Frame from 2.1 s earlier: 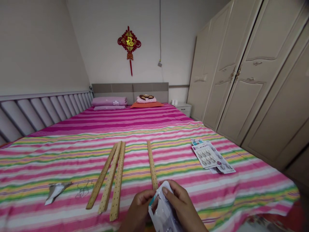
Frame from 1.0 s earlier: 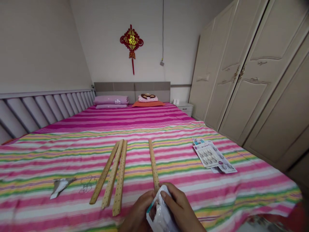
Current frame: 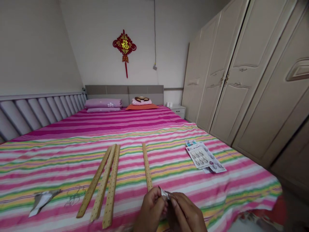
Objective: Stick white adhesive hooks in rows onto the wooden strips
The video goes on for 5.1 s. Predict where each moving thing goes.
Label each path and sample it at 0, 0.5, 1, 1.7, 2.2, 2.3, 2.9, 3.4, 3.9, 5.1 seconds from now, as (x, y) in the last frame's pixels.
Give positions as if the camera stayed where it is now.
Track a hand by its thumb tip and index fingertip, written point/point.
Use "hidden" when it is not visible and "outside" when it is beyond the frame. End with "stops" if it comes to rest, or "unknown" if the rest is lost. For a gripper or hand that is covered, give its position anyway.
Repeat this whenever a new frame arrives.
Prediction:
opened blister pack of hooks: (169, 208) (170, 212) (169, 213) (167, 215) (164, 215) (163, 216) (164, 218) (166, 217) (165, 218) (164, 219)
left hand: (168, 196)/(165, 202) (167, 194)/(167, 206) (165, 196)/(162, 204) (162, 197)/(161, 208) (158, 199)/(157, 207) (157, 199)/(157, 208) (154, 200)/(156, 207) (155, 205)/(156, 210) (162, 196)/(153, 186) (153, 194)/(156, 196)
right hand: (172, 203)/(164, 197) (172, 200)/(162, 202) (170, 197)/(164, 208) (167, 202)/(157, 205) (165, 205)/(155, 203) (164, 205)/(155, 204) (165, 196)/(160, 206) (165, 196)/(162, 199) (164, 199)/(163, 206) (163, 200)/(162, 209)

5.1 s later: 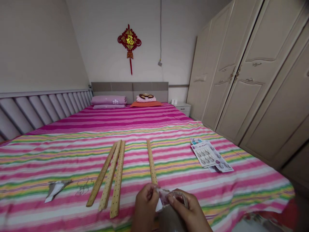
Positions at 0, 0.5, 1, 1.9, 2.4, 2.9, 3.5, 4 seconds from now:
opened blister pack of hooks: (170, 213) (173, 214) (173, 214) (175, 217) (199, 202) (192, 177) stops
clear adhesive hook: (164, 197) (165, 197) (166, 197) (167, 204) (152, 188) (156, 191) (161, 206) (160, 203)
left hand: (158, 189)/(161, 191) (165, 197)/(168, 195) (163, 195)/(165, 193) (161, 199)/(161, 203) (148, 184)/(144, 179) (153, 189)/(150, 188) (158, 201)/(160, 200) (156, 190)/(157, 195)
right hand: (169, 195)/(168, 204) (172, 192)/(169, 201) (172, 191)/(171, 201) (174, 190)/(173, 208) (191, 170)/(190, 178) (174, 172)/(175, 165) (164, 203)/(156, 197) (162, 194)/(162, 199)

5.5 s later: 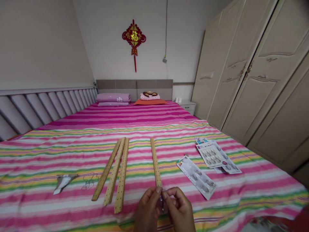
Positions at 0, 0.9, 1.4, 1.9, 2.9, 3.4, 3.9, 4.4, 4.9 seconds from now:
clear adhesive hook: (162, 200) (162, 201) (162, 199) (161, 199) (163, 206) (163, 206) (162, 203) (161, 204) (162, 207)
left hand: (162, 188)/(162, 192) (163, 189)/(163, 191) (161, 187)/(162, 190) (161, 187)/(162, 190) (160, 196)/(159, 201) (160, 197)/(159, 199) (156, 190)/(157, 195) (156, 192)/(155, 198) (158, 194)/(157, 200)
right hand: (163, 192)/(165, 198) (164, 193)/(165, 198) (163, 192)/(164, 196) (162, 191)/(164, 197) (160, 196)/(165, 202) (160, 195)/(163, 201) (160, 194)/(164, 197) (159, 196)/(163, 199) (160, 198)/(163, 201)

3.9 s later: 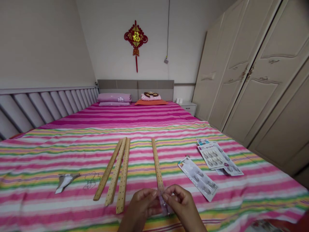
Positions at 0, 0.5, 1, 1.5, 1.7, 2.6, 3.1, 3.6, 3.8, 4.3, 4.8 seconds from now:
clear adhesive hook: (164, 204) (164, 204) (165, 208) (165, 210) (165, 210) (165, 213) (164, 214) (163, 214) (161, 211) (163, 208) (163, 208)
left hand: (159, 190)/(160, 195) (158, 193)/(158, 198) (160, 195)/(160, 200) (160, 198)/(159, 204) (161, 199)/(159, 205) (163, 199)/(162, 205) (164, 199)/(163, 206) (163, 200)/(160, 207) (162, 199)/(158, 207) (162, 198)/(159, 204) (162, 198)/(158, 204)
right hand: (163, 194)/(166, 198) (162, 196)/(165, 199) (163, 199)/(165, 202) (164, 201)/(165, 205) (164, 203)/(164, 205) (163, 205)/(159, 203) (164, 206)/(160, 208) (166, 208)/(164, 215) (165, 209)/(162, 215) (166, 203)/(162, 198) (169, 205)/(161, 207)

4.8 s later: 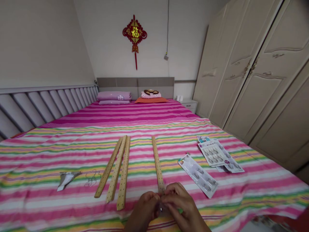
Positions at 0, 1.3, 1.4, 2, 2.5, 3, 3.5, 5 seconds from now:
clear adhesive hook: (162, 205) (167, 175) (165, 174) (161, 170) (161, 171) (160, 172) (160, 173) (160, 175)
transparent backing film: (158, 205) (148, 190) (149, 190) hidden hidden hidden hidden hidden
left hand: (162, 195)/(157, 201) (145, 187)/(148, 182) (144, 187)/(148, 178) (152, 183)/(157, 178) (154, 188)/(161, 181) (153, 185)/(160, 176) (153, 181)/(160, 172) (154, 182)/(160, 173)
right hand: (168, 203)/(161, 205) (170, 169)/(170, 167) (168, 168)/(168, 168) (162, 164)/(162, 164) (162, 166)/(162, 167) (161, 163)/(161, 166) (161, 164)/(160, 167) (161, 167)/(160, 167)

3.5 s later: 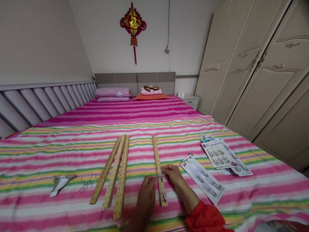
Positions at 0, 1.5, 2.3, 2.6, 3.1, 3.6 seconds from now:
left hand: (153, 186)/(161, 176) (154, 186)/(161, 176) (154, 186)/(161, 177) (153, 186)/(160, 174) (150, 182)/(160, 171) (139, 186)/(144, 177)
right hand: (161, 166)/(161, 168) (162, 170)/(161, 170) (162, 170)/(162, 167) (164, 167)/(163, 167) (170, 184)/(170, 180) (158, 203)/(171, 181)

